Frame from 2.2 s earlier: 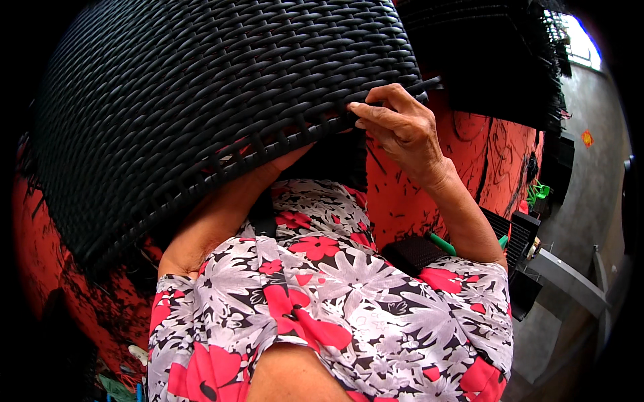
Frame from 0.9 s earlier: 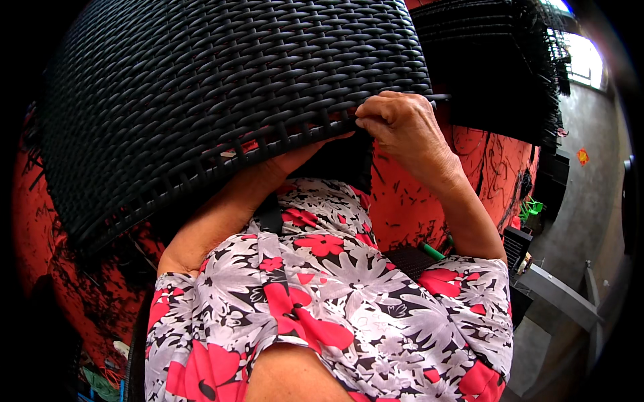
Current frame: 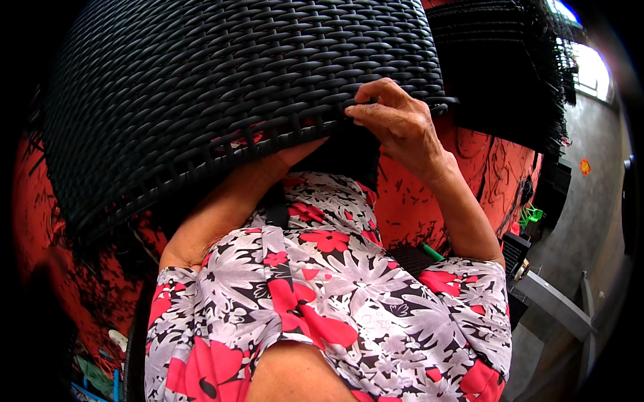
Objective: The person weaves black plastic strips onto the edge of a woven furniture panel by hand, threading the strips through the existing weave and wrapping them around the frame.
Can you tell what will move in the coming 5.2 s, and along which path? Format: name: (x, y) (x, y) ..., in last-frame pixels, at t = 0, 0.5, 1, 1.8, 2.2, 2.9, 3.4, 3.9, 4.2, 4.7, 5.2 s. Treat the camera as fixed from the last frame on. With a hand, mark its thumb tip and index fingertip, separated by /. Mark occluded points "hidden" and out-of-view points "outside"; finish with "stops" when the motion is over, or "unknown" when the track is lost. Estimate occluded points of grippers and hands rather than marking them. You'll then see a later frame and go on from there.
long black plastic strip: (347, 117) (348, 99) (337, 119) (347, 111) (325, 120) (314, 117) (305, 121) (305, 130) (300, 123) (301, 120) (283, 115)
left hand: (330, 126)/(338, 97) (323, 119)/(329, 96) (328, 128)/(333, 103) (306, 127)/(319, 108) (310, 129)/(322, 111) (305, 138)/(313, 117) (295, 142)/(303, 119) (293, 138)/(293, 110) (293, 139)/(291, 115) (282, 133)/(282, 109) (286, 139)/(280, 111)
right hand: (361, 119)/(353, 110) (355, 101)/(354, 95) (343, 127)/(344, 118) (356, 112)/(363, 105) (341, 126)/(330, 115) (320, 114)/(334, 111) (320, 121)/(309, 114) (299, 114)/(305, 109) (313, 117)/(296, 110) (310, 115)/(309, 117) (299, 118)/(277, 106)

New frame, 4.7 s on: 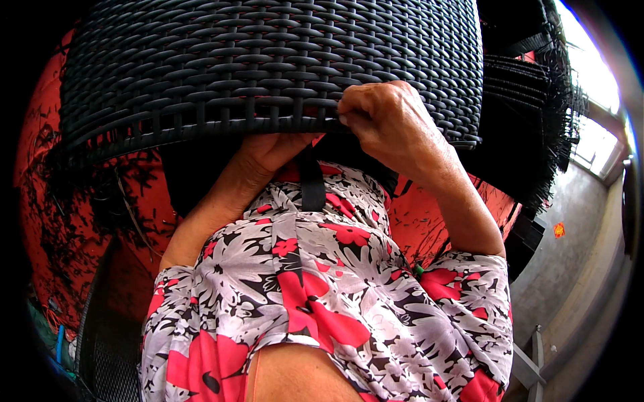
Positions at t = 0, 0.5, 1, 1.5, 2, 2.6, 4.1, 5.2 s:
black woven furniture panel: (277, 62) (276, 58) (268, 54) (258, 54) (255, 52) (255, 52) (254, 40) (246, 30)
long black plastic strip: (337, 116) (327, 105) (310, 111) (306, 118) (302, 110) (278, 110) (254, 108) (236, 107)
left hand: (311, 122)/(317, 99) (319, 128)/(323, 99) (306, 126)/(308, 96) (238, 101)/(270, 89) (240, 105)/(266, 88) (240, 109)/(258, 89) (215, 115)/(222, 86) (190, 111)/(203, 88)
right hand: (353, 113)/(351, 115) (341, 112)/(327, 93) (325, 106)/(319, 99) (314, 110)/(306, 101) (316, 105)/(315, 102) (294, 113)/(277, 100) (261, 110)/(256, 96) (256, 109)/(243, 100)

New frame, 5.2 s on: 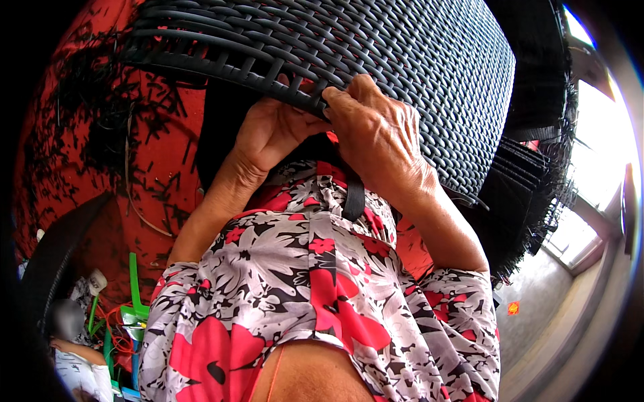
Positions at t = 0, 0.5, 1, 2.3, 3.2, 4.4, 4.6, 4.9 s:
black woven furniture panel: (362, 50) (367, 50) (364, 45) (349, 37) (331, 15) (343, 14) (344, 9) (348, 2)
long black plastic strip: (322, 104) (326, 113) (322, 110) (292, 117) (265, 113) (255, 104) (249, 103) (173, 111)
left hand: (275, 85)/(297, 72) (289, 93)/(304, 73) (272, 89)/(290, 70) (261, 91)/(283, 78) (225, 84)/(246, 68) (232, 82)/(249, 66) (230, 83)/(251, 68) (213, 93)/(243, 71)
right hand: (340, 114)/(334, 101) (338, 107)/(336, 98) (327, 88)/(329, 77) (306, 103)/(314, 97) (278, 79)/(283, 76) (268, 86)/(265, 74) (258, 87)/(260, 75) (197, 123)/(190, 107)

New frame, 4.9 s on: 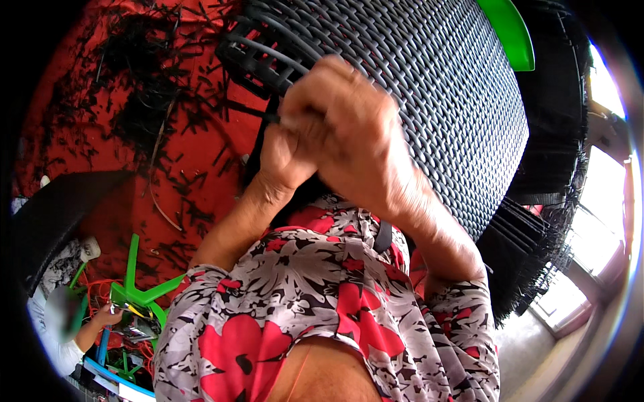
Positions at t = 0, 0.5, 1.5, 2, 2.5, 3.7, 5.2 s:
black woven furniture panel: (428, 75) (432, 64) (459, 101) (459, 101) (459, 101) (419, 77) (424, 69)
long black plastic strip: (260, 114) (246, 117) (308, 39) (267, 51) (449, 107) (398, 9) (360, 1)
left hand: (290, 111)/(321, 100) (209, 122)/(211, 115) (289, 37)/(297, 13) (67, 77)/(71, 72) (432, 228)/(425, 225) (288, 62)/(283, 59) (259, 28)/(256, 29)
right hand: (296, 135)/(299, 119) (347, 83)/(353, 77) (356, 36)/(343, 35) (450, 88)/(417, 98) (449, 31)/(405, 30) (349, 85)/(331, 69) (285, 47)/(279, 36)

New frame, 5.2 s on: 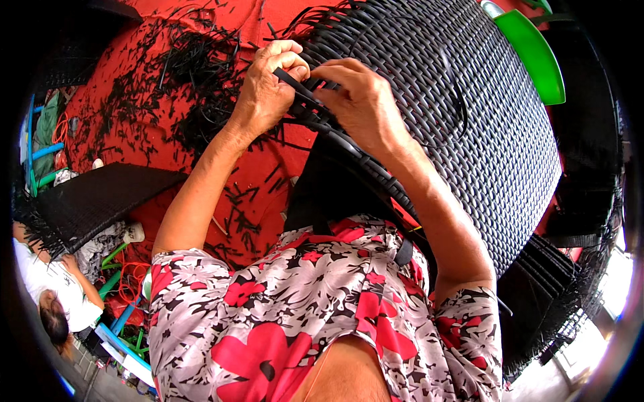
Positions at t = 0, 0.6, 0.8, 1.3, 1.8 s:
black woven furniture panel: (448, 111) (445, 106) (446, 108) (447, 102) (441, 95)
long black plastic strip: (387, 45) (396, 38) (399, 40) (295, 42) (399, 42)
left hand: (300, 68)/(298, 69) (299, 81)/(303, 79) (304, 82)/(306, 78) (267, 5)/(273, 5) (291, 66)/(298, 63)
right hand: (321, 90)/(317, 79) (340, 100)/(353, 105) (339, 99)/(354, 104) (305, 49)/(299, 48) (347, 86)/(350, 95)

